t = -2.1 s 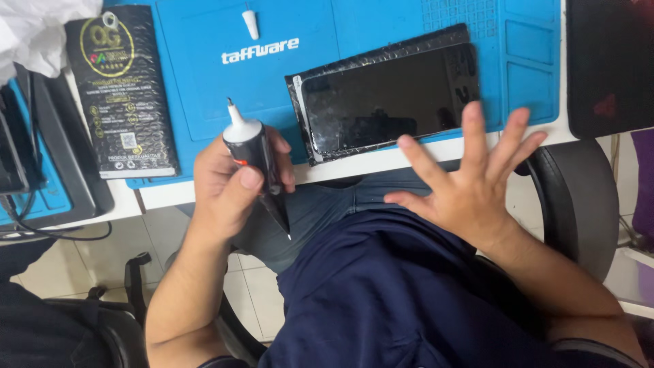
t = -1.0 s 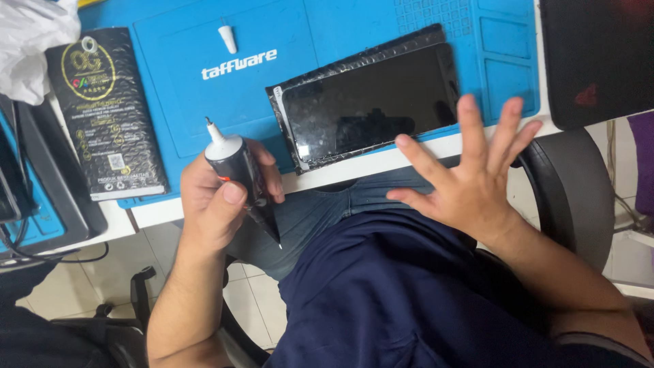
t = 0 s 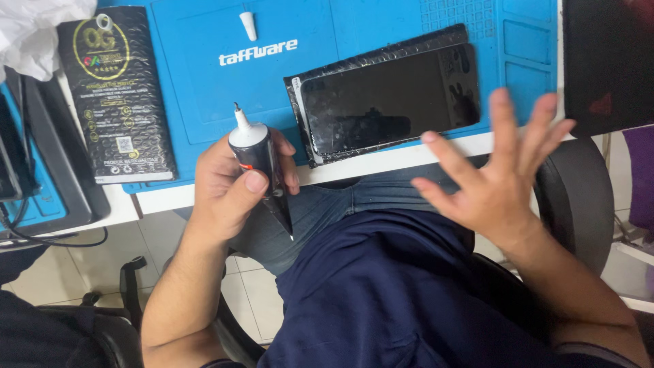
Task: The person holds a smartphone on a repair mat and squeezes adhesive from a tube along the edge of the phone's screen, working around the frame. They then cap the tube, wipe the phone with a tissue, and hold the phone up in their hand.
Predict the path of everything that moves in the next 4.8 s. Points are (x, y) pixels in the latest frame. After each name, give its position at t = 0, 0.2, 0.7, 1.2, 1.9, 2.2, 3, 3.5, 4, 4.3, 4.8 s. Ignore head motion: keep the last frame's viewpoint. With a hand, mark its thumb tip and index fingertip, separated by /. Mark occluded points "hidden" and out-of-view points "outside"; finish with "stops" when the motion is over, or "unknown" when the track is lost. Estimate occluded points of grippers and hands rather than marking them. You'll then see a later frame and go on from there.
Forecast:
black adhesive tube with white nozzle: (262, 169) (250, 167) (274, 166) (285, 170) (285, 171) (288, 162) (270, 188) (266, 137) (446, 269) (473, 218) (450, 209)
black smartphone: (390, 100) (390, 100) (390, 100) (390, 100) (390, 100) (390, 100) (390, 100) (372, 101) (333, 125) (333, 125) (329, 115)
left hand: (260, 177)/(283, 151) (248, 174)/(273, 147) (273, 173)/(293, 147) (286, 177)/(303, 151) (286, 176)/(301, 151) (288, 158)/(303, 143) (273, 173)/(284, 164) (282, 119)/(274, 121) (436, 286)/(454, 243) (386, 267)/(373, 227) (357, 188)/(337, 142)
right hand: (415, 185)/(428, 135) (456, 170)/(473, 126) (466, 170)/(493, 119) (438, 182)/(456, 129) (428, 187)/(440, 138) (439, 178)/(460, 131) (400, 180)/(437, 134) (388, 216)/(429, 187) (428, 244)/(486, 237) (431, 225)/(468, 163) (400, 207)/(419, 159)

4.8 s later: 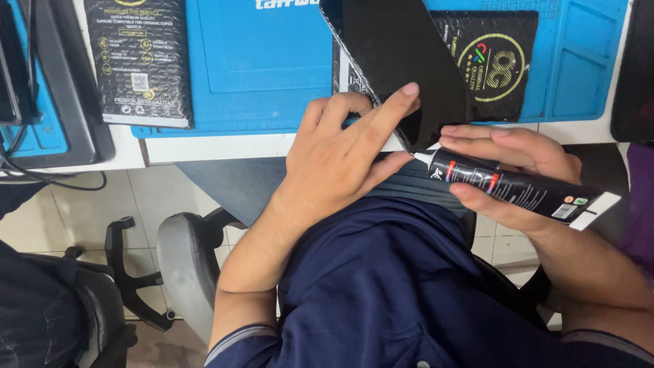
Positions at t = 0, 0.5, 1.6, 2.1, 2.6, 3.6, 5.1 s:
black adhesive tube with white nozzle: (516, 188) (519, 183) (542, 171) (533, 177) (544, 175) (550, 173) (570, 166)
right hand: (448, 183)/(492, 125) (457, 183)/(492, 128) (484, 166)/(518, 115) (471, 173)/(510, 123) (480, 169)/(515, 121) (486, 166)/(533, 117) (506, 157)/(559, 113)

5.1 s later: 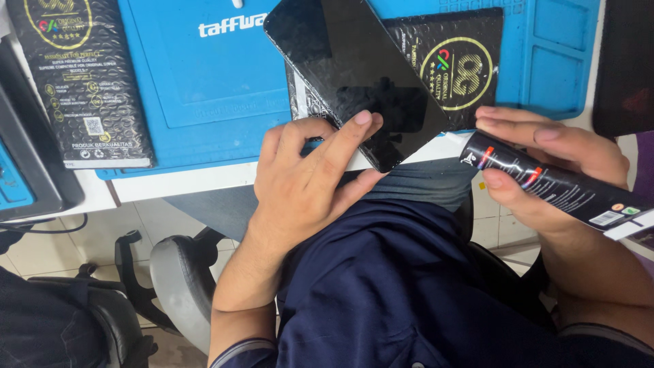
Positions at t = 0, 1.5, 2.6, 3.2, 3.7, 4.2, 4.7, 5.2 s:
black adhesive tube with white nozzle: (552, 186) (313, 219) (323, 189) (322, 191) (319, 190) (323, 193) (322, 201) (311, 212)
black smartphone: (356, 79) (347, 99) (349, 91) (349, 94) (343, 92) (348, 94) (347, 98) (352, 116)
left hand: (373, 171)/(354, 111) (316, 231)/(318, 189) (330, 190)/(336, 163) (329, 193)/(335, 165) (329, 191)/(335, 148) (334, 195)/(341, 153) (322, 203)/(330, 166) (305, 217)/(301, 148)
right hand: (485, 174)/(536, 129) (382, 223)/(380, 179) (415, 203)/(437, 136) (400, 209)/(417, 144) (397, 212)/(400, 160) (388, 220)/(392, 161) (422, 192)/(440, 131) (382, 225)/(385, 172)

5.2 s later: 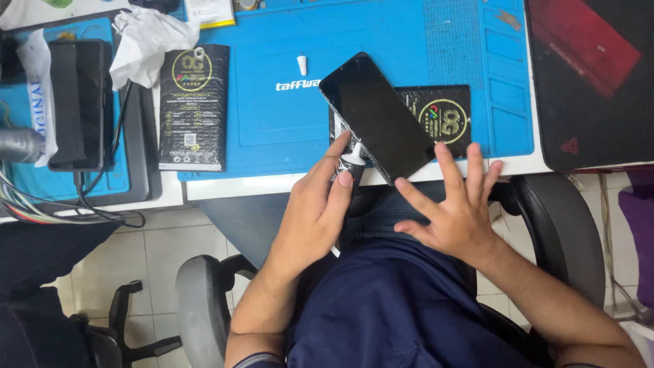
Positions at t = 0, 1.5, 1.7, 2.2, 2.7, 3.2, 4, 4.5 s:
black adhesive tube with white nozzle: (347, 176) (456, 253) (501, 182) (468, 153) (447, 158) (450, 157) (453, 153) (460, 149)
black smartphone: (378, 120) (389, 113) (389, 113) (395, 96) (391, 95) (391, 92) (393, 88) (395, 88)
left hand: (345, 172)/(344, 134) (428, 244)/(432, 220) (397, 214)/(366, 164) (373, 162)/(376, 114) (372, 169)/(373, 111) (370, 166)/(372, 111) (375, 163)/(376, 107) (375, 160)/(377, 106)
right hand: (394, 225)/(397, 179) (461, 224)/(421, 200) (463, 199)/(477, 151) (434, 169)/(440, 107) (412, 174)/(418, 115) (415, 173)/(420, 117) (418, 171)/(424, 116) (423, 167)/(430, 112)

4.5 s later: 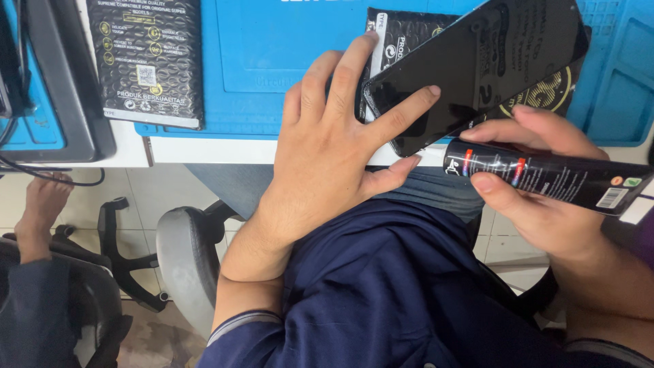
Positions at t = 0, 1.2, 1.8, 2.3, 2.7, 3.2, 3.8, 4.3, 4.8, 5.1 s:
black adhesive tube with white nozzle: (545, 174) (562, 172) (572, 170) (576, 171) (576, 171) (581, 170) (569, 174) (578, 168) (557, 170) (573, 170)
black smartphone: (477, 67) (483, 64) (485, 64) (493, 64) (491, 68) (487, 71) (486, 71) (481, 71) (468, 70) (476, 72)
left hand: (412, 161)/(436, 89) (414, 160)/(439, 88) (416, 158)/(441, 89) (419, 160)/(444, 90) (418, 161)/(441, 91) (418, 164)/(438, 95) (417, 162)/(437, 94) (413, 161)/(438, 93) (404, 160)/(422, 96) (408, 160)/(425, 98)
right hand: (476, 178)/(516, 109) (490, 178)/(539, 103) (500, 171)/(554, 98) (502, 173)/(555, 99) (501, 172)/(556, 101) (509, 170)/(569, 100) (501, 174)/(556, 106) (506, 166)/(564, 98) (492, 166)/(543, 102) (503, 163)/(559, 97)

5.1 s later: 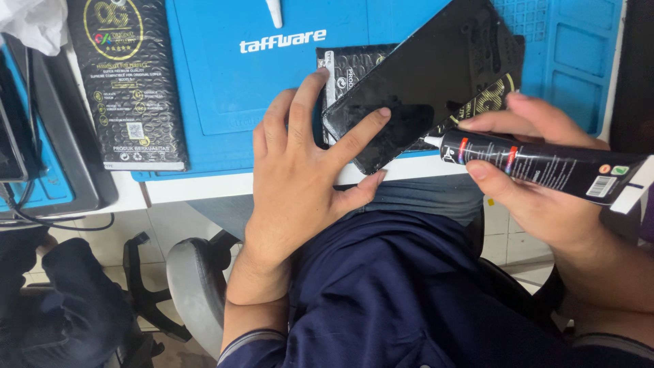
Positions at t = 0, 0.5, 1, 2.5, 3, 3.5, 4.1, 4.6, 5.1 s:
black adhesive tube with white nozzle: (538, 165) (562, 155) (557, 162) (600, 134) (604, 131) (603, 130) (620, 119) (636, 106) (378, 262)
black smartphone: (422, 83) (429, 79) (433, 78) (441, 65) (446, 65) (443, 64) (445, 62) (447, 62) (413, 100)
left hand: (380, 172)/(383, 112) (385, 173)/(389, 112) (386, 172)/(390, 111) (393, 164)/(396, 105) (394, 162)/(398, 103) (392, 163)/(395, 104) (395, 162)/(396, 103) (394, 163)/(398, 100) (383, 293)/(397, 236)
right hand: (473, 164)/(509, 97) (493, 156)/(539, 86) (490, 159)/(533, 89) (527, 138)/(590, 62) (528, 136)/(592, 58) (531, 134)/(595, 59) (545, 121)/(622, 46) (575, 120)/outside (427, 312)/(420, 316)

